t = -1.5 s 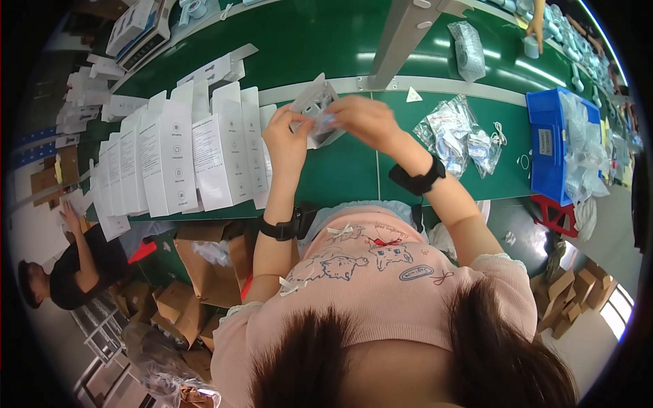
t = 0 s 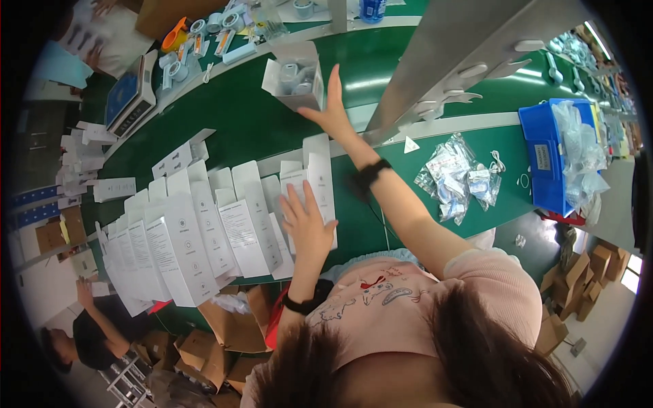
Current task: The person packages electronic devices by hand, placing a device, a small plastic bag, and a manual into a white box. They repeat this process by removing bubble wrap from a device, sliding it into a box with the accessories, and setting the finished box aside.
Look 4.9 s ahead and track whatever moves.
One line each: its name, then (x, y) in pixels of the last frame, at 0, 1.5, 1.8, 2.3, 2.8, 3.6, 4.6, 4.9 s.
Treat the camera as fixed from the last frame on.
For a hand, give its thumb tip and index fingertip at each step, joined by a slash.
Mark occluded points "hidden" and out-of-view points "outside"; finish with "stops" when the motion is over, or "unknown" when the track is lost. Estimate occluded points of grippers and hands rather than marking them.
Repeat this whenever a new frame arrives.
white product box: (296, 80) (216, 147) stops
white product box: (311, 184) (370, 214) (368, 198) (375, 201) (368, 205) (347, 196) (368, 123) (368, 123)
white product box: (251, 219) (251, 219) (251, 219) (251, 219) (251, 219) (252, 208) (317, 201) (322, 200)
bubble-wrapped device: hidden (384, 178) (369, 195) (377, 199) hidden hidden hidden hidden
small plastic accessory bag: (480, 184) (480, 184) (477, 183) (472, 182) (372, 209) (350, 183) hidden hidden
left hand: (334, 225)/(306, 186) (383, 201)/(351, 193) (371, 212)/(338, 206) (366, 207)/(358, 196) (348, 188)/(341, 186) (268, 227)/(238, 205) (305, 182)/(288, 170) (308, 182)/(298, 172)
right hand: (305, 108)/(333, 69) (378, 186)/(401, 163) (460, 167)/(470, 149) (472, 180)/(476, 172) (379, 199)/(378, 193) (355, 204)/(358, 148) (490, 180)/(497, 165) (584, 144)/(598, 153)

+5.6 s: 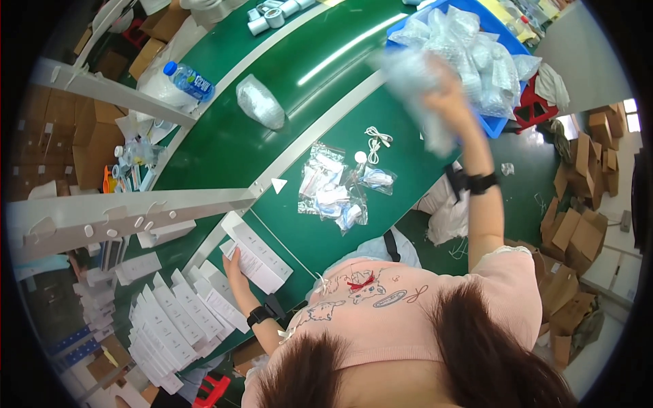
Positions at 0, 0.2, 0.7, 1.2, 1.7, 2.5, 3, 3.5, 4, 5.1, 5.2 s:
white product box: (257, 255) (258, 255) (262, 258) (253, 256) (253, 256) (262, 254) (240, 240) (243, 263) (229, 255) (221, 254) (222, 254)
bubble-wrapped device: (260, 102) (260, 102) (260, 102) (260, 102) (260, 102) (237, 182) (229, 221) (207, 272) (225, 271) hidden hidden
bubble-wrapped device: (418, 92) (366, 151) stops
bunch of bubble-wrapped devices: hidden hidden (452, 45) (452, 51) (394, 115) (397, 127) stops
small plastic accessory bag: hidden hidden hidden hidden hidden hidden hidden (309, 253) (335, 201) (226, 267) (226, 267)
left hand: (235, 247)/(231, 243) (238, 249)/(234, 244) (245, 251)/(232, 250) (449, 61)/(430, 52) (397, 142)/(382, 125) (252, 247)/(239, 234) (263, 239)/(233, 237) (272, 249)/(237, 258) (257, 255)/(227, 264) (230, 250)/(227, 249) (230, 250)/(226, 249)
right hand: (425, 96)/(428, 60) (383, 119)/(380, 96) (455, 37)/(463, 20) (463, 57)/(475, 42) (418, 145)/(416, 123) (233, 130)/(232, 101) (237, 191)/(266, 148) (243, 258)/(222, 252) (338, 196)/(332, 183) (245, 257)/(239, 255) (246, 257)/(240, 255)

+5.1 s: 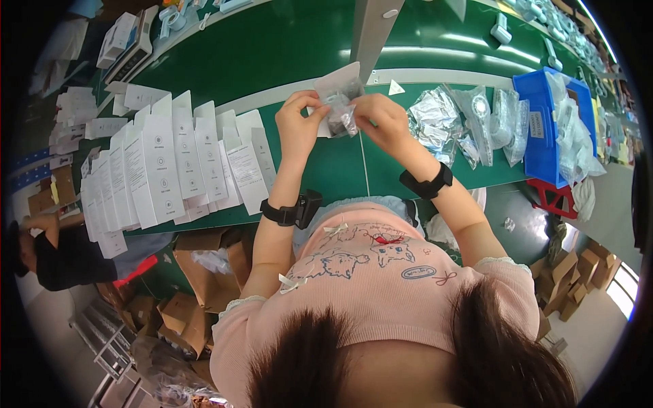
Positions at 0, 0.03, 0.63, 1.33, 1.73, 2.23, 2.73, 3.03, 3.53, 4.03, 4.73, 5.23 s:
white product box: (339, 100) (340, 100) (343, 95) (267, 11) (201, 56) stops
white product box: (252, 163) (252, 163) (252, 163) (293, 157) (301, 148) (339, 102) (338, 125) (344, 106) (353, 122) (340, 127) (306, 14) (170, 84)
white product box: hidden hidden hidden hidden hidden hidden hidden hidden (208, 162) (208, 162) (217, 143) (302, 159)
bubble-wrapped device: (454, 8) (454, 8) (454, 8) (454, 8) (454, 8) (408, 32) (404, 75) (355, 105) (358, 121) hidden hidden hidden
small plastic accessory bag: (343, 115) (343, 115) (344, 111) (271, 23) hidden hidden hidden hidden hidden hidden hidden hidden
small plastic accessory bag: hidden hidden hidden hidden hidden hidden (434, 111) (434, 111) (417, 105) (342, 130) (299, 33) hidden
left hand: (324, 108)/(319, 105) (324, 108)/(319, 105) (298, 115)/(280, 102) (294, 150)/(273, 125) (302, 151)/(287, 125) (348, 136)/(325, 100) (357, 127)/(318, 112) (353, 131)/(313, 118) (347, 140)/(337, 127) (326, 121)/(319, 120) (221, 180)/(177, 147) (301, 147)/(276, 125)
right hand: (353, 122)/(355, 115) (354, 123)/(356, 116) (349, 133)/(353, 95) (269, 48)/(300, 11) (435, 45)/(437, 37) (415, 29)/(433, 21) (362, 90)/(394, 71) (403, 114)/(412, 92) (419, 111)/(429, 99) (354, 142)/(341, 127) (284, 61)/(320, 18) (444, 130)/(448, 116)

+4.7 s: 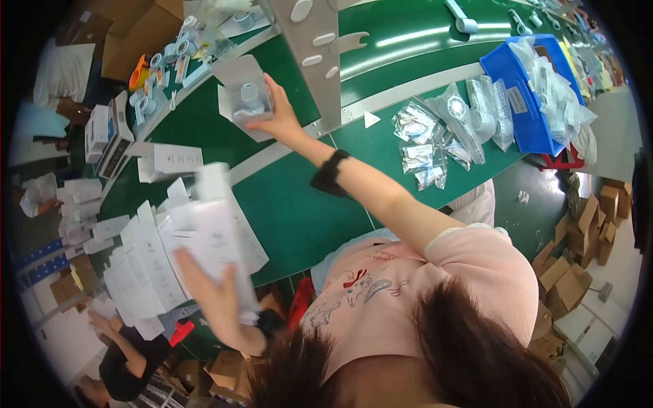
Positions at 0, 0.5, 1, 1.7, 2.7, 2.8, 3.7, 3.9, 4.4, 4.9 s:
white product box: (245, 97) (137, 197) stops
white product box: (216, 230) (301, 213) (302, 217) (317, 193) (291, 187) (294, 188) (288, 184) (287, 184) (289, 187) (281, 193)
bubble-wrapped device: (459, 120) (459, 120) (454, 109) (333, 165) (298, 191) (297, 187) hidden hidden hidden hidden
small plastic accessory bag: (413, 120) (413, 120) (413, 120) hidden (395, 129) (372, 146) (302, 203) (302, 210) (300, 194) (298, 203)
left hand: (230, 263)/(182, 246) (295, 204)/(266, 190) (298, 205)/(282, 186) (338, 196)/(296, 180) (300, 202)/(287, 200) (294, 197)/(284, 197) (283, 193)/(279, 192) (285, 193)/(279, 192) (284, 191)/(277, 190) (283, 188)/(277, 188)
right hand: (249, 134)/(268, 78) (424, 142)/(423, 126) (466, 137)/(473, 125) (370, 123)/(360, 114) (393, 126)/(395, 109) (374, 140)/(379, 120) (314, 217)/(300, 199) (321, 224)/(304, 216) (317, 204)/(301, 198) (315, 208)/(302, 206)

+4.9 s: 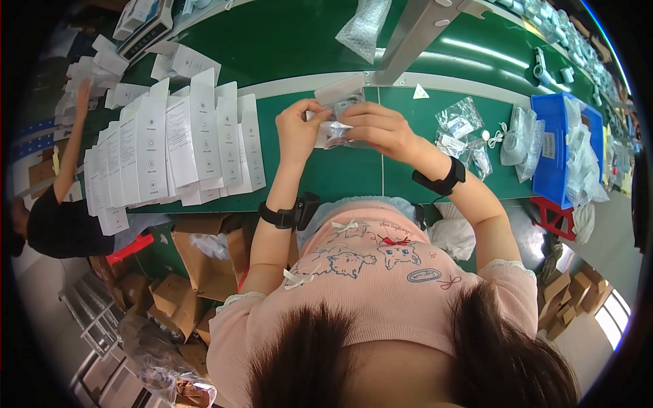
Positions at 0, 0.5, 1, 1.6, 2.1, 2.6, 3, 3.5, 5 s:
white product box: (339, 108) (348, 115) outside (173, 41) stops
white product box: (227, 138) (227, 138) (255, 109) (297, 129) (304, 149) (346, 96) (341, 118) (331, 123) (262, 24)
white product box: hidden hidden (219, 138) (219, 138) (219, 138) (219, 138) (219, 138) (219, 138) (326, 146)
bubble-wrapped device: (364, 29) (364, 29) (364, 29) (331, 36) (302, 71) (339, 107) (329, 124) hidden hidden
bubble-wrapped device: hidden hidden hidden (458, 42) (458, 42) (458, 42) (458, 42) (458, 42) (408, 36)
small plastic accessory bag: (338, 133) (355, 130) outside (249, 11) hidden hidden hidden hidden hidden
small plastic accessory bag: (459, 118) (459, 118) (459, 118) (459, 118) (459, 118) (459, 118) (455, 124) (329, 145) (283, 19)
left hand: (327, 113)/(321, 111) (275, 118)/(251, 94) (279, 168)/(238, 130) (300, 138)/(284, 116) (308, 150)/(272, 121) (353, 132)/(312, 112) (342, 144)/(322, 122) (326, 124)/(319, 122) (326, 153)/(314, 122)
right hand: (358, 142)/(350, 132) (350, 150)/(351, 104) (259, 21)/outside (318, 19)/outside (314, 43)/(344, 21) (413, 121)/(423, 93) (459, 126)/(467, 122) (356, 148)/(352, 136) (399, 28)/(412, 27)

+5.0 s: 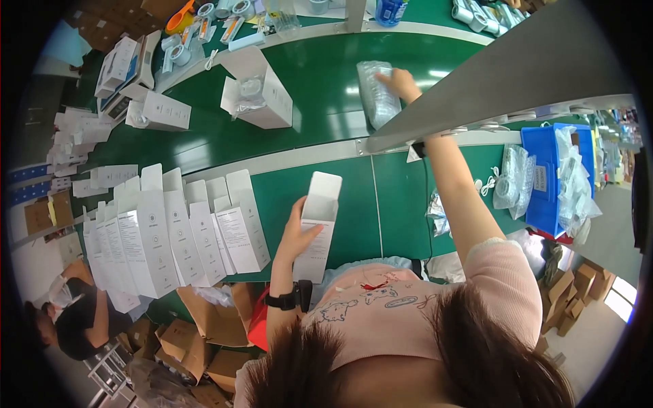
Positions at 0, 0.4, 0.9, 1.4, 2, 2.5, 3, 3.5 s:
white product box: (316, 226) (323, 206) (361, 206) (355, 212) (343, 212) (341, 212) (333, 206) (331, 214)
bubble-wrapped device: (379, 94) (374, 92) (449, 229) (433, 257) (377, 250) (365, 259) (354, 253) hidden
small plastic accessory bag: (467, 202) (467, 202) (467, 202) (467, 202) (461, 194) (385, 237) (353, 252) (340, 234)
left hand: (318, 234)/(300, 204) (331, 228)/(305, 193) (374, 206)/(343, 192) (378, 212)/(356, 202) (350, 236)/(336, 225) (335, 224)/(327, 224) (330, 219)/(321, 219) (315, 221)/(305, 213)
right hand: (366, 78)/(378, 72) (389, 77)/(393, 69) (444, 148)/(449, 133) (380, 201)/(383, 190) (461, 198)/(469, 183) (383, 223)/(391, 217) (362, 243)/(361, 241) (352, 240)/(349, 211)

